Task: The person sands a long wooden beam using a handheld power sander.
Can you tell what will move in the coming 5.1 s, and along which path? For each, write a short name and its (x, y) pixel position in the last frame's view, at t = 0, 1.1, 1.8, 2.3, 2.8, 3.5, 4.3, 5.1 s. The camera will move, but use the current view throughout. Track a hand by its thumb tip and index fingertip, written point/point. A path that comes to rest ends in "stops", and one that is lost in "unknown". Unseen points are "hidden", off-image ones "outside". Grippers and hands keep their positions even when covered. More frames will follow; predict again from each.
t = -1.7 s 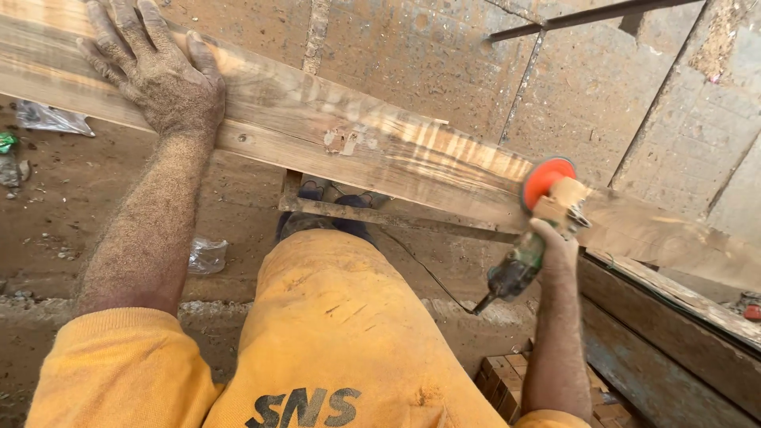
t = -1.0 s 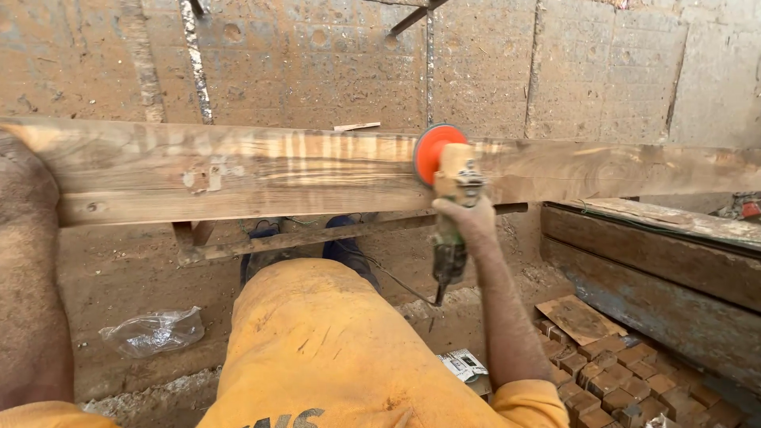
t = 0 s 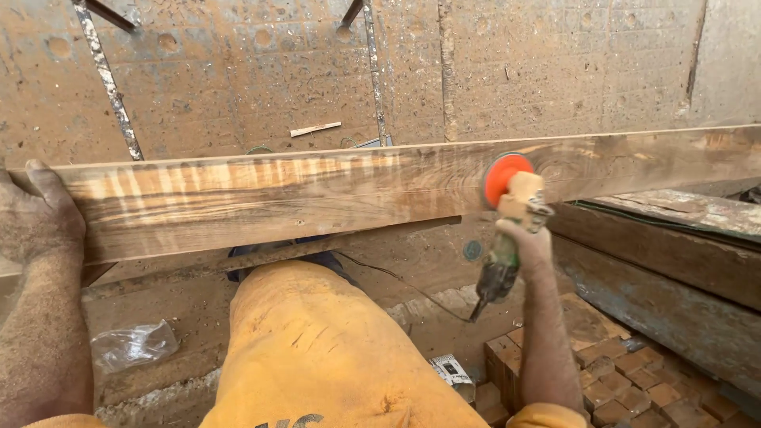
handheld power sander with orange disc: (512, 226) (491, 216) (462, 226) (424, 246) (346, 261) (397, 258) (390, 255) (583, 213)
left hand: (39, 173)/(4, 168) (29, 172)/(5, 169) (24, 171)/(4, 171) (33, 162)/(17, 159) (50, 158)/(35, 157) (55, 166)/(35, 163) (52, 160)/(38, 160) (183, 139)/(148, 151)
right hand: (499, 226)/(509, 222) (474, 216)/(487, 206) (445, 219)/(462, 211) (404, 253)/(425, 240) (335, 283)/(361, 255) (379, 271)/(401, 254) (383, 268)/(409, 247) (569, 214)/(576, 208)

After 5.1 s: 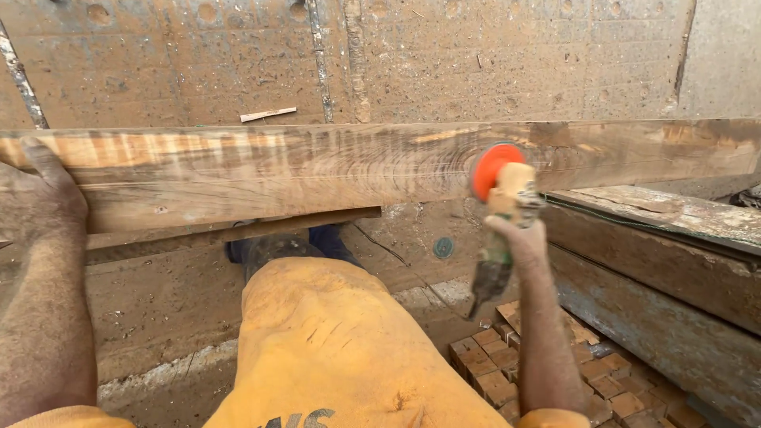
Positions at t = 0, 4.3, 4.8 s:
handheld power sander with orange disc: (504, 221) (415, 225) (513, 223)
right hand: (487, 224)/(500, 216) (401, 243)/(424, 220) (502, 225)/(515, 220)

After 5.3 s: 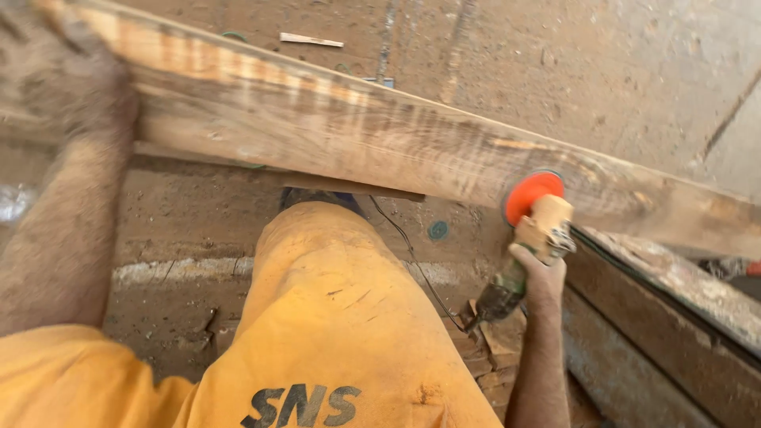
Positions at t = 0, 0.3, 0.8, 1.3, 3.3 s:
handheld power sander with orange disc: (530, 247) (434, 222) (403, 217) (528, 257) (702, 254)
left hand: (70, 21)/(34, 12) (114, 19)/(68, 3) (104, 29)/(53, 10) (109, 32)/(43, 12) (423, 41)/(365, 23)
right hand: (511, 247)/(523, 238) (414, 242)/(445, 221) (385, 244)/(417, 221) (517, 253)/(525, 248) (699, 249)/(694, 245)

